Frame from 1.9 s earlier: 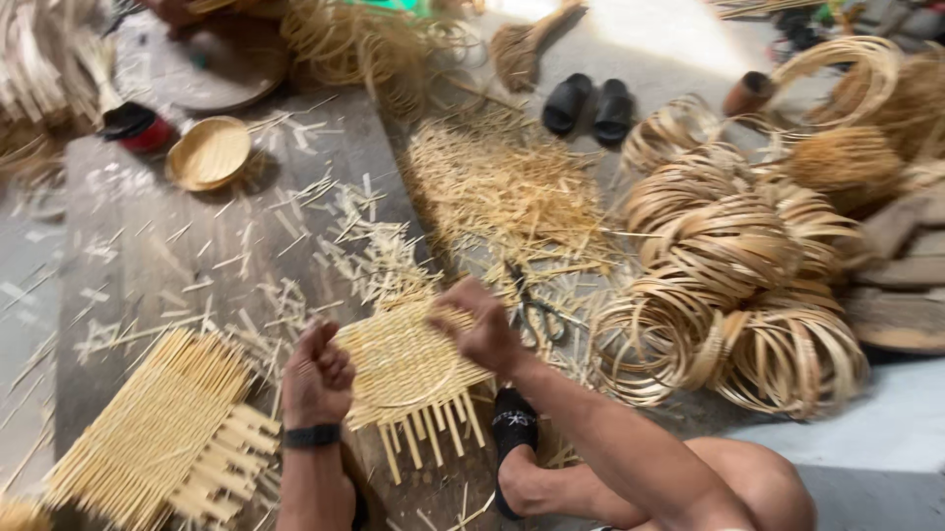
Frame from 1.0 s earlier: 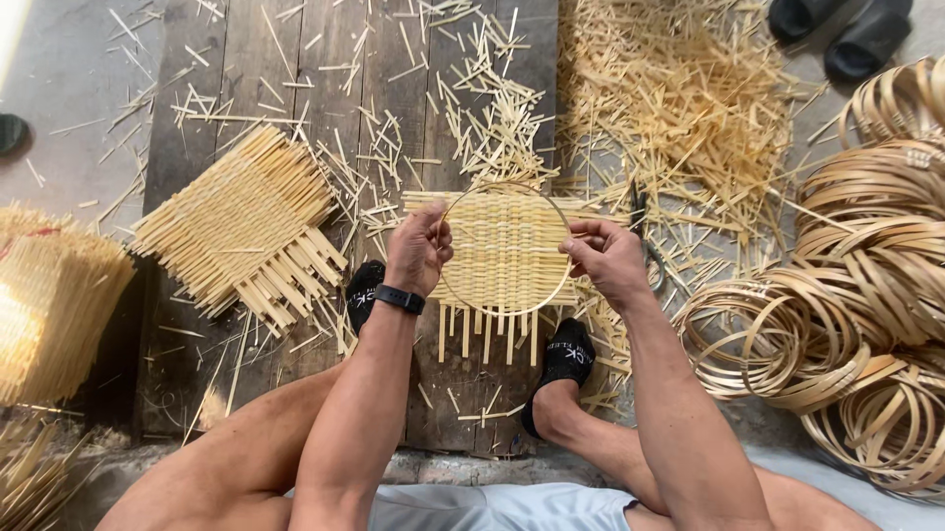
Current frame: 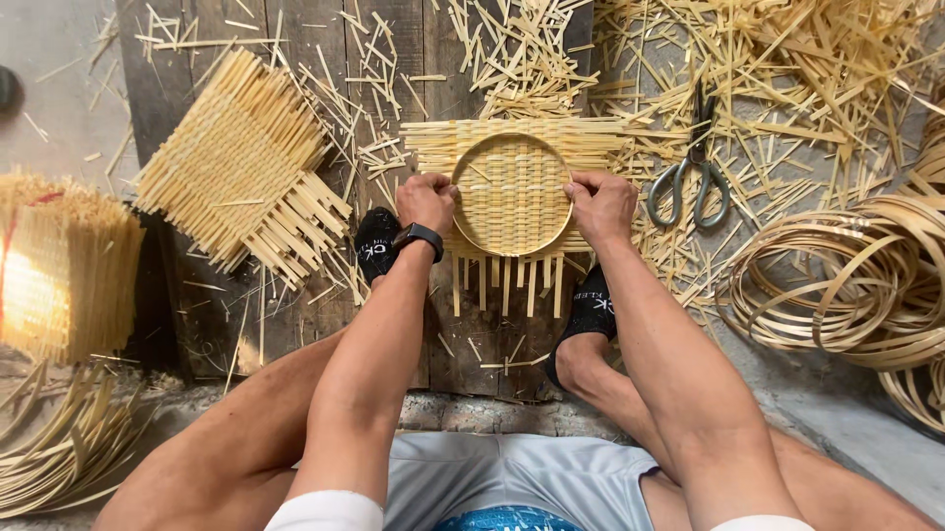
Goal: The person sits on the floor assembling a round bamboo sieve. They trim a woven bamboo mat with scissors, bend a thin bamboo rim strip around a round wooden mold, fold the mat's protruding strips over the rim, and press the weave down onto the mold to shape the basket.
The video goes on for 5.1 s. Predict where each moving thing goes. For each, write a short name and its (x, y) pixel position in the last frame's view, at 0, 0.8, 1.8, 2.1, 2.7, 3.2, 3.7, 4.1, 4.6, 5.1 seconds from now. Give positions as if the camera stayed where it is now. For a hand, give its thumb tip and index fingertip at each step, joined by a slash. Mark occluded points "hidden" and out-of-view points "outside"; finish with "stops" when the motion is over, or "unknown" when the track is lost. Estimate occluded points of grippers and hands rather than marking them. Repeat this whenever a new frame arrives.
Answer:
thin bamboo rim ring: (511, 195) (514, 195) (521, 215) (527, 208) (517, 207) (507, 212) (505, 219) (506, 216) (513, 204) (518, 187)
woven bamboo mat: (511, 192) (511, 192) (536, 197) (547, 192) (538, 190) (524, 206) (518, 207) (517, 201) (517, 189) (515, 190)
left hand: (451, 184)/(449, 180) (456, 190)/(450, 185) (510, 149)/(515, 137) (517, 138)/(518, 133) (513, 144)/(520, 136) (510, 146)/(515, 142) (510, 147)/(498, 158) (516, 140)/(512, 157) (509, 119)/(500, 147) (539, 135)/(510, 124)
right hand: (568, 185)/(571, 175) (572, 182)/(574, 176) (477, 265)/(478, 211) (474, 264)/(478, 204) (477, 250)/(478, 209) (524, 152)/(524, 139) (526, 146)/(532, 158) (543, 141)/(536, 176) (547, 126)/(539, 165) (738, 236)/(707, 228)

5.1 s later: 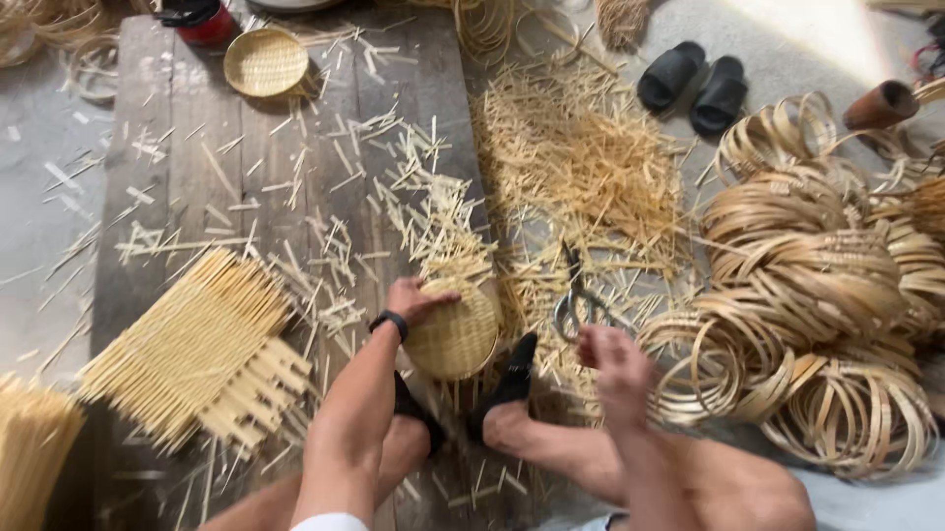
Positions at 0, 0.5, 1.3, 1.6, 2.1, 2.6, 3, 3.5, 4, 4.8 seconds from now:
thin bamboo rim ring: (450, 330) (429, 331) (445, 341) (447, 344) (457, 338) (463, 348) (459, 350) (458, 350) (465, 356) (456, 346)
woven bamboo mat: (450, 329) (432, 328) (449, 335) (451, 337) (460, 334) (467, 348) (463, 352) (462, 352) (466, 356) (455, 349)
round wooden mold: hidden (428, 324) (444, 338) (446, 340) (458, 335) (464, 347) (462, 350) (459, 349) (466, 353) (457, 345)
large metal scissors: (577, 295) (577, 295) (592, 359) (599, 342) (573, 352) (537, 339) (525, 334) (523, 332) (525, 332) (533, 339)
left hand: (460, 290)/(437, 286) (423, 360)/(435, 351) (467, 364)/(446, 311) (475, 361)/(439, 311) (479, 354)/(453, 311) (491, 371)/(471, 325) (486, 374)/(474, 328) (486, 373)/(471, 325) (490, 369)/(458, 321) (475, 381)/(470, 325)
right hand: (603, 333)/(585, 333) (661, 361)/(650, 364) (585, 392)/(595, 394) (580, 358)/(587, 354) (565, 374)/(580, 358) (549, 348)/(561, 349) (548, 344)/(553, 339) (544, 332)/(552, 338) (523, 340)/(545, 325) (532, 343)/(554, 333)

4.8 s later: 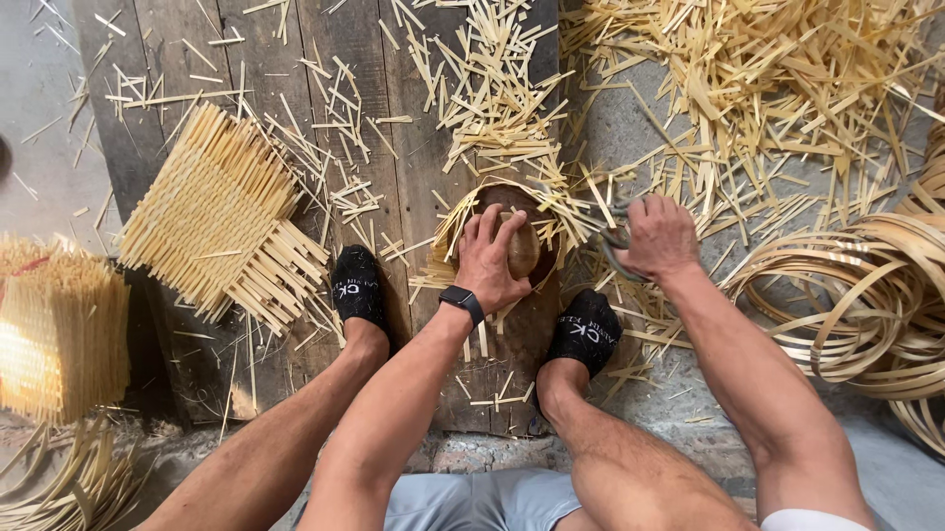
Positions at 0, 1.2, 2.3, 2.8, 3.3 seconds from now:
left hand: (522, 283)/(523, 215) (518, 277)/(512, 215) (534, 269)/(534, 210) (526, 276)/(550, 223) (542, 270)/(533, 207)

